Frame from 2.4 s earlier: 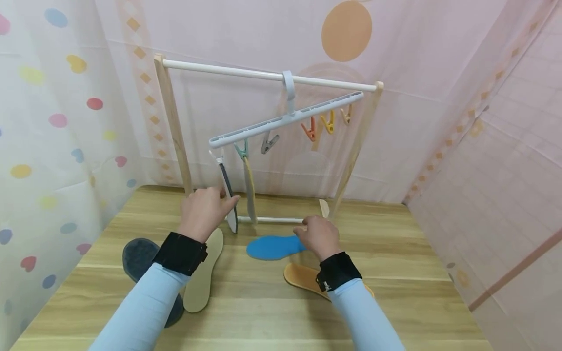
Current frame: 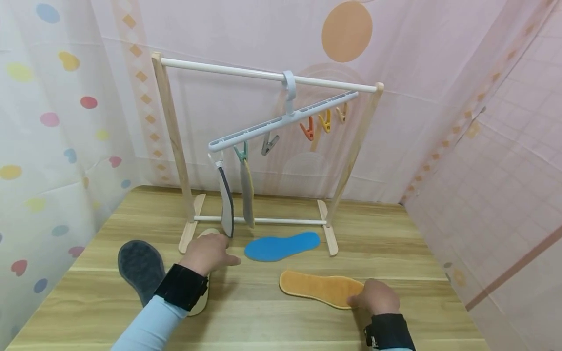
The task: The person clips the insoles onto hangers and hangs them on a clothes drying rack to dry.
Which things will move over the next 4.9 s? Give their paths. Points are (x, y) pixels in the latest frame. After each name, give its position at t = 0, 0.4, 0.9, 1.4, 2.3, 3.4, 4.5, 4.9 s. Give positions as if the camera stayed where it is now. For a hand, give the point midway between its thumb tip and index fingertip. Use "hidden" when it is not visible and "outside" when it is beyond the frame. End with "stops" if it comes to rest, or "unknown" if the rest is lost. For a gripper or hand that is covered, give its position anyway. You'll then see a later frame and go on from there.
orange insole: (324, 290) (322, 293) (322, 300) (329, 307) (332, 300) (332, 294) (327, 272) (324, 265)
right hand: (341, 299) (342, 294) (341, 285) (340, 284) (338, 272) (329, 260) (325, 239) (322, 233)

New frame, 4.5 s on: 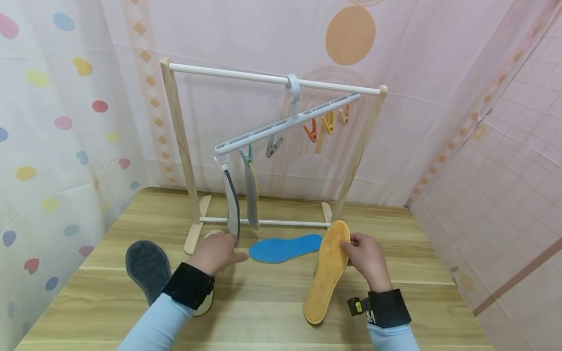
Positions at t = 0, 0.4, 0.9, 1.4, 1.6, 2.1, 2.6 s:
orange insole: (328, 272) (325, 264) (323, 256) (317, 252) (314, 251) (310, 245) (309, 239)
left hand: (229, 253) (230, 247) (235, 236) (236, 225) (239, 219) (247, 205) (263, 179)
right hand: (328, 241) (325, 235) (323, 229) (317, 225) (314, 225) (309, 218) (307, 213)

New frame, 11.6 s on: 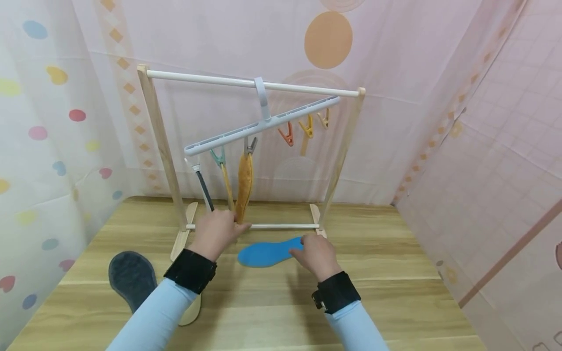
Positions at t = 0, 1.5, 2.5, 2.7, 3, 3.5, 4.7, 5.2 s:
dark gray insole: (136, 285) (136, 285) (136, 285) (136, 285) (151, 284) (150, 284) (139, 279) hidden
left hand: (231, 228) (177, 272) (126, 276) (123, 273) (122, 270) (118, 268) (118, 258) unknown
right hand: (282, 247) (284, 277) stops

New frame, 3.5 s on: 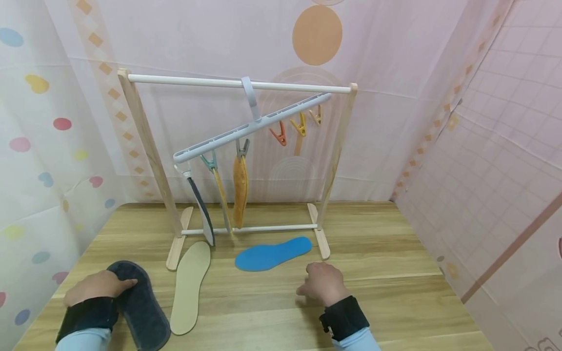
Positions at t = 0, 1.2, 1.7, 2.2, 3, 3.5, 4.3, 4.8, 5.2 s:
dark gray insole: (140, 304) (128, 301) hidden hidden (110, 308) (111, 307) (148, 290) (178, 274) (202, 257)
right hand: (290, 282) (289, 283) (288, 281) (287, 280) (286, 281) (285, 278) (285, 274) (286, 274) (287, 270)

